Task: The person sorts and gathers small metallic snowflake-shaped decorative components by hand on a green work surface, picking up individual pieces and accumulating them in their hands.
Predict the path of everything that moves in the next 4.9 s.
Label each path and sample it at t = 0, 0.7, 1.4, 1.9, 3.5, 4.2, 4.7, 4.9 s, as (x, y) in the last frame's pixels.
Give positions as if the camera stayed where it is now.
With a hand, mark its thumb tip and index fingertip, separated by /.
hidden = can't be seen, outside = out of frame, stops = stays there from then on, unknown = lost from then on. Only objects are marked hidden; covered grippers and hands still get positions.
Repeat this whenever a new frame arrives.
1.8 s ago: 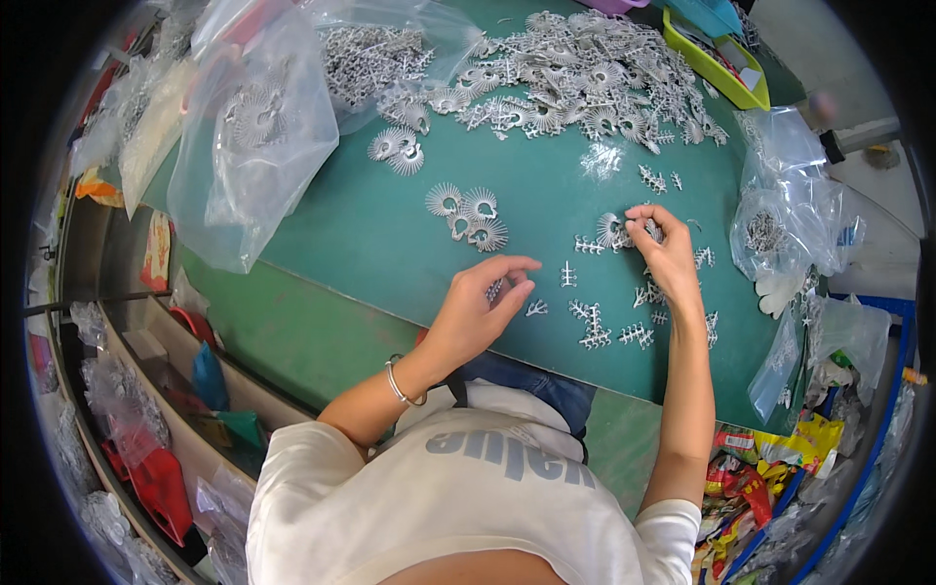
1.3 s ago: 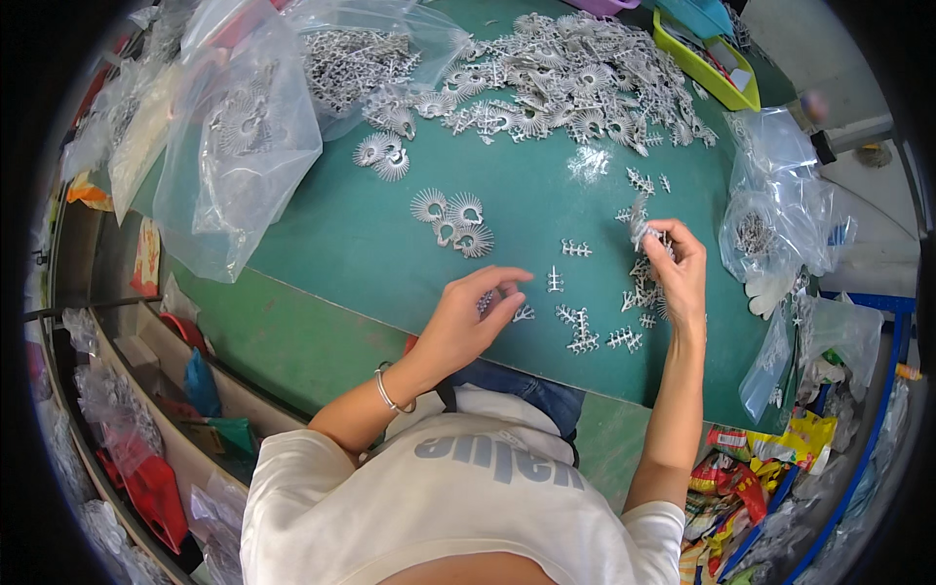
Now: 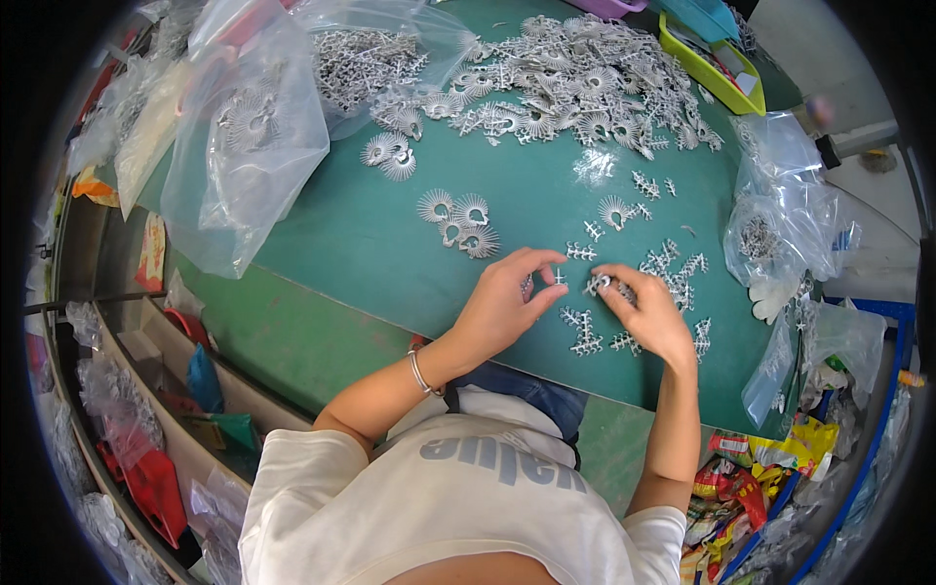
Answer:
silver fan-shaped ornament: (616, 212) (672, 254) (494, 239) (500, 198) hidden hidden hidden hidden
tangled silver branch pieces: hidden hidden hidden hidden hidden (605, 247) (611, 281) (608, 299)
left hand: (556, 291)/(563, 260) (482, 257)/(477, 224) (438, 220)/(433, 183) (455, 238)/(438, 204) (203, 126)/(210, 97) (566, 253)/(575, 233) (598, 279)/(608, 271) (599, 292)/(610, 284)
right hand: (603, 290)/(603, 278) (685, 224)/(679, 228) (510, 237)/(511, 231) (486, 214)/(497, 178) (416, 119)/(397, 105) (616, 264)/(626, 243) (626, 287)/(630, 267) (625, 293)/(625, 282)

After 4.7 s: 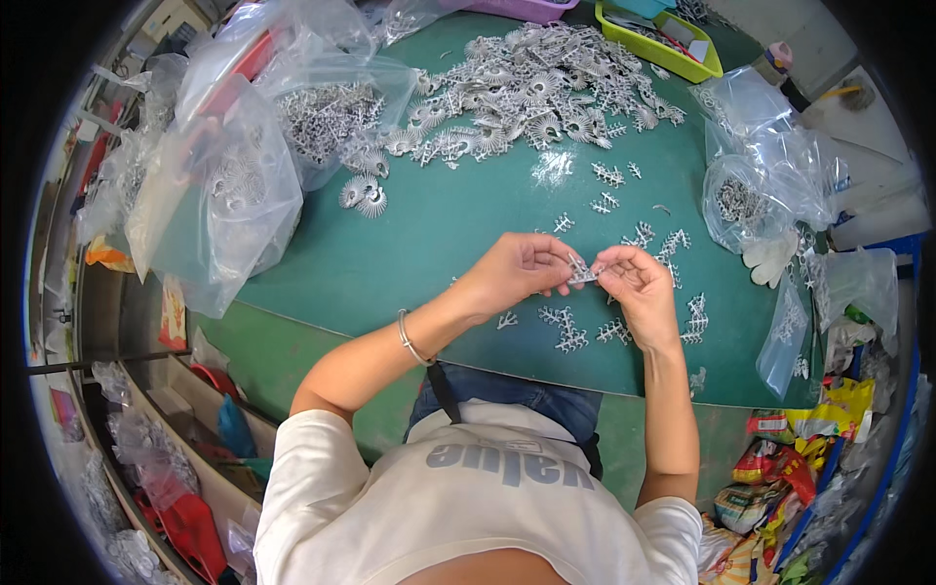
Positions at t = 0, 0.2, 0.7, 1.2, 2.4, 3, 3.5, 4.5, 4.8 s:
tangled silver branch pieces: (582, 273) (580, 291) (579, 322) (567, 340) hidden hidden hidden hidden hidden
tangled silver branch pieces: hidden hidden hidden hidden hidden (541, 273) (554, 288) (563, 316) (563, 316)
left hand: (568, 273)/(578, 264) (567, 285)/(578, 276) (558, 312)/(567, 311) (553, 334)/(558, 327) (561, 315)/(563, 285) (270, 210)/(250, 172) (537, 298)/(539, 265) (538, 332)/(543, 319) (538, 334)/(542, 325)
right hand: (599, 276)/(599, 256) (597, 282)/(595, 271) (600, 295)/(584, 299) (580, 319)/(576, 327) (613, 300)/(614, 291) (576, 286)/(579, 259) (551, 300)/(553, 288) (555, 333)/(566, 328) (560, 335)/(576, 345)

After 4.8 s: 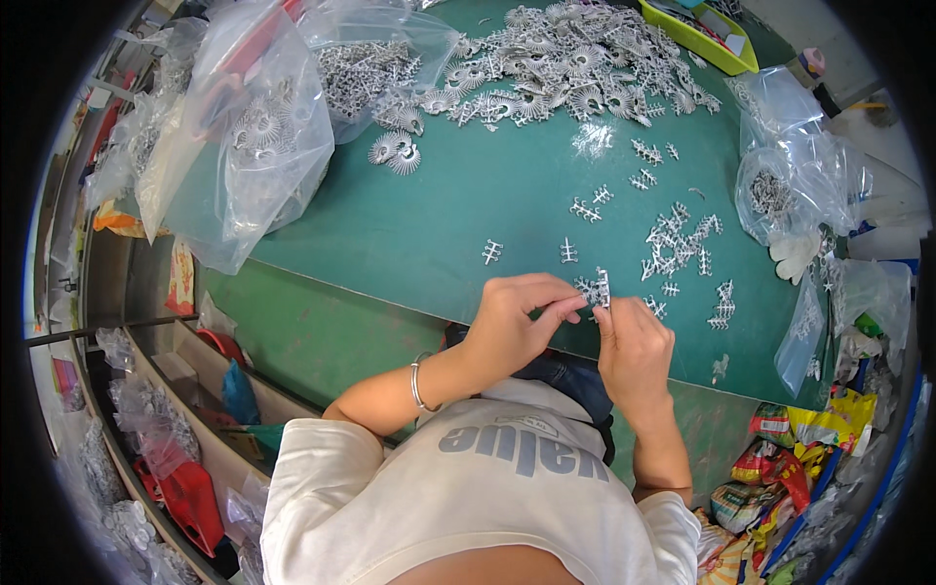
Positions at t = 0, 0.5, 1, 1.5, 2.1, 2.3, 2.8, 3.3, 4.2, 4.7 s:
tangled silver branch pieces: (597, 290) (596, 288) (601, 291) (600, 303) (704, 199) hidden hidden hidden hidden hidden
left hand: (574, 304)/(580, 295) (563, 302)/(577, 289) (574, 313)/(583, 303) (564, 308)/(588, 295) (571, 298)/(591, 269) (550, 286)/(562, 262) (556, 298)/(564, 276) (563, 301)/(573, 278) (561, 307)/(569, 285) (558, 307)/(566, 285)
right hand: (597, 307)/(612, 318) (598, 310)/(603, 327) (612, 311)/(599, 334) (626, 303)/(624, 296) (702, 241)/(698, 243) (703, 237)/(703, 234) (746, 226)/(749, 213) (676, 220)/(680, 208) (708, 232)/(712, 219) (651, 211)/(647, 206)

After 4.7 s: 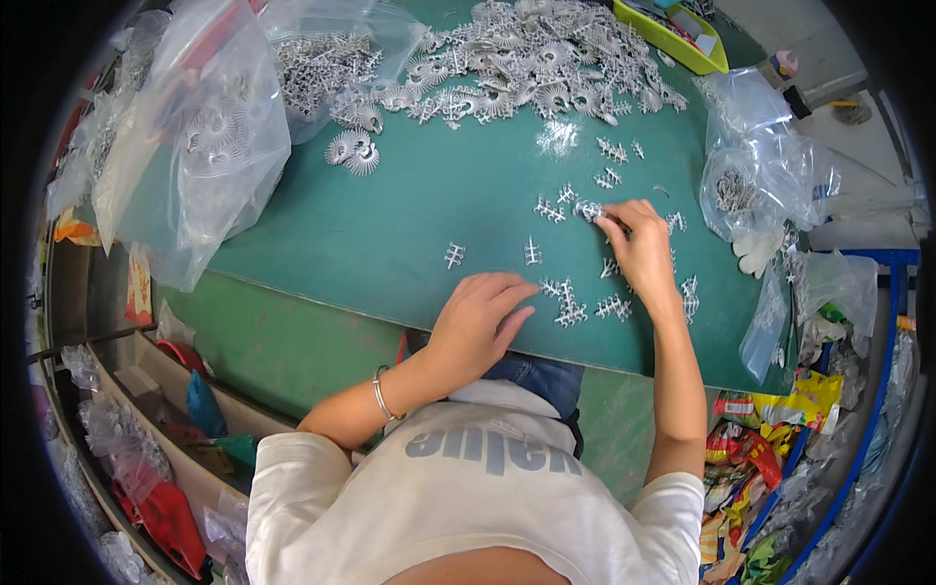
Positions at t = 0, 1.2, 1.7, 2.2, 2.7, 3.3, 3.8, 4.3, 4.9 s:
small silver snowflake piece: hidden hidden hidden (602, 234) (569, 267) (494, 254) (480, 222) stops
right hand: (615, 209)/(611, 203) (599, 202)/(601, 186) (600, 229)/(600, 214) (614, 234)/(617, 226) (576, 267)/(580, 256) (608, 219)/(611, 205) (571, 210)/(578, 187) (565, 301)/(578, 279) (577, 321)/(589, 307)

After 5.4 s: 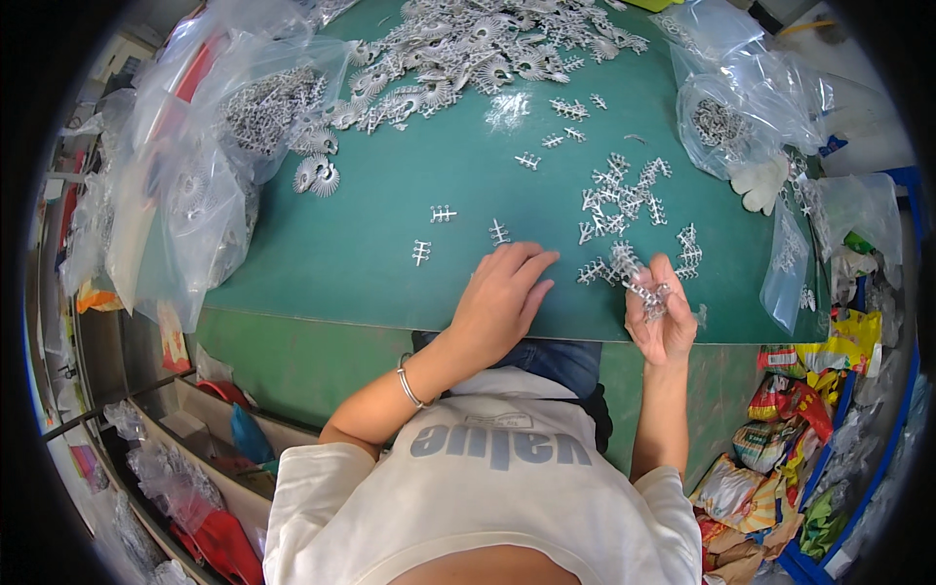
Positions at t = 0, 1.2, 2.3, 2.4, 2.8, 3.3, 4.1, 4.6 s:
bunch of silver snowflake pieces: (638, 282) (581, 302) (620, 299) (621, 294) (603, 290) (602, 284) (604, 296) (593, 265)
left hand: (545, 286)/(555, 256) (595, 269)/(607, 294) (615, 253)/(637, 269) (617, 249)/(637, 262) (606, 255)/(614, 266) (601, 250)/(624, 257) (619, 272)/(622, 252) (622, 263)/(616, 257)
right hand: (672, 296)/(654, 260) (677, 272)/(695, 266) (668, 270)/(677, 267) (639, 286)/(644, 275) (663, 224)/(670, 215) (670, 194)/(667, 180) (666, 232)/(668, 232) (649, 251)/(655, 254)

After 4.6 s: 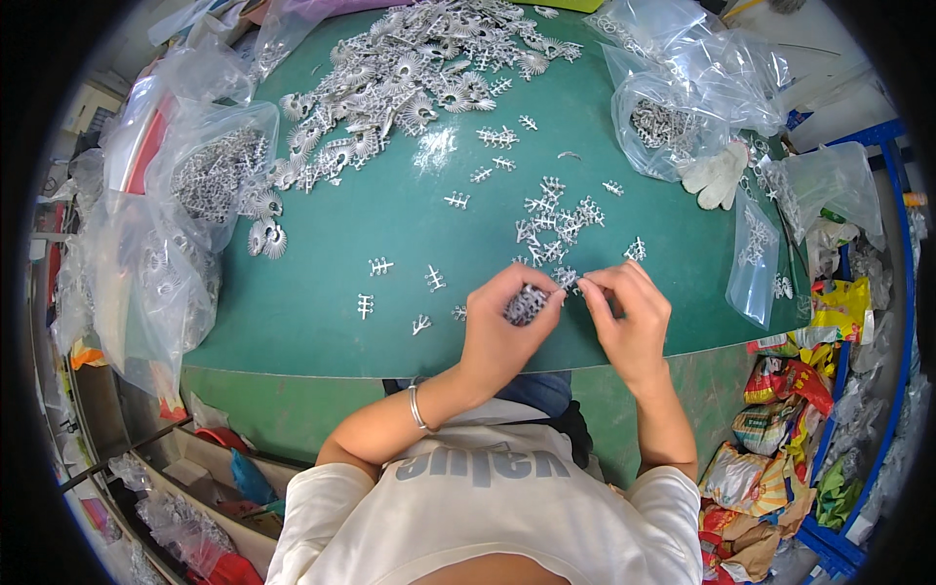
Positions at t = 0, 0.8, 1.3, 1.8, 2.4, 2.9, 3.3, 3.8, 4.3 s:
bunch of silver snowflake pieces: (524, 304) (524, 319) (507, 309) (480, 279) (501, 312) (530, 349) (524, 350) (519, 363) (498, 363)
loose cluster of silver branch pieces: (556, 222) (556, 222) (556, 222) (556, 222) (556, 222) (556, 222) (556, 222) (540, 228) (522, 257)
left hand: (559, 294)/(552, 290) (555, 305)/(549, 299) (546, 308)/(540, 298) (512, 271)/(506, 265) (498, 278)/(514, 269) (516, 297)/(556, 307) (516, 323)/(544, 314) (522, 350)/(535, 334) (503, 348)/(526, 331)
right hand: (589, 277)/(595, 278) (604, 279)/(596, 260) (594, 296)/(564, 281) (614, 266)/(574, 259) (607, 217)/(612, 203) (545, 345)/(547, 317) (583, 265)/(590, 222) (536, 246)/(542, 202) (511, 168)/(507, 153)

